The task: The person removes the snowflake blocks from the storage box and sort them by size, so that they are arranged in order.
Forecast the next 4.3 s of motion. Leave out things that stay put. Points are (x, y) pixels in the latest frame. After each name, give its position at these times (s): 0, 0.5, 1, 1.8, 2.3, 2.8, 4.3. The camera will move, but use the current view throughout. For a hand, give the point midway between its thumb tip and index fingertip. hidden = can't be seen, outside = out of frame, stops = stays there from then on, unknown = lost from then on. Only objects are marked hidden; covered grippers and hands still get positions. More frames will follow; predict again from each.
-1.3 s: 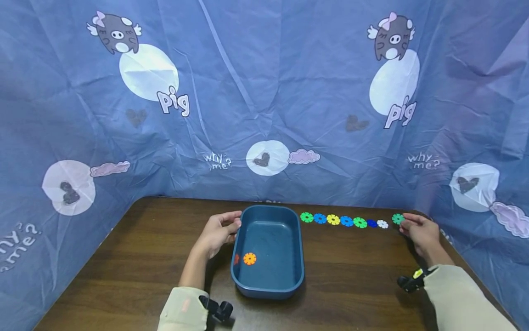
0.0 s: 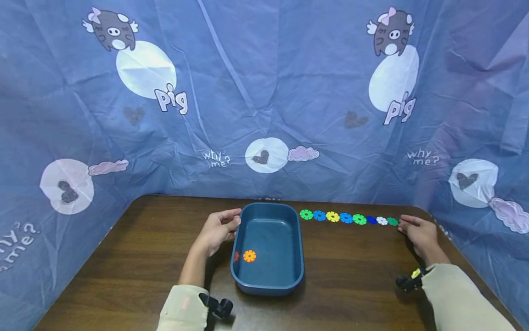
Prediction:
orange snowflake block: (250, 256) (250, 256) (250, 256) (250, 256) (250, 256) (249, 256) (276, 228)
right hand: (392, 219) (373, 201) (330, 194) (266, 223) (250, 247) (245, 252) (273, 222)

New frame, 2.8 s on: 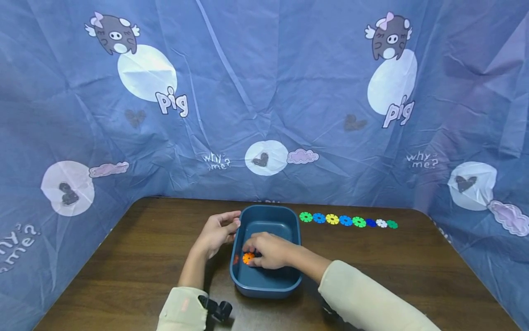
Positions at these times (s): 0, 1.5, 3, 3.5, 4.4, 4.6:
orange snowflake block: (248, 258) (276, 230) (374, 203) (391, 211) (406, 224) (406, 223)
right hand: (244, 254) (273, 224) (367, 199) (386, 208) (403, 222) (401, 221)

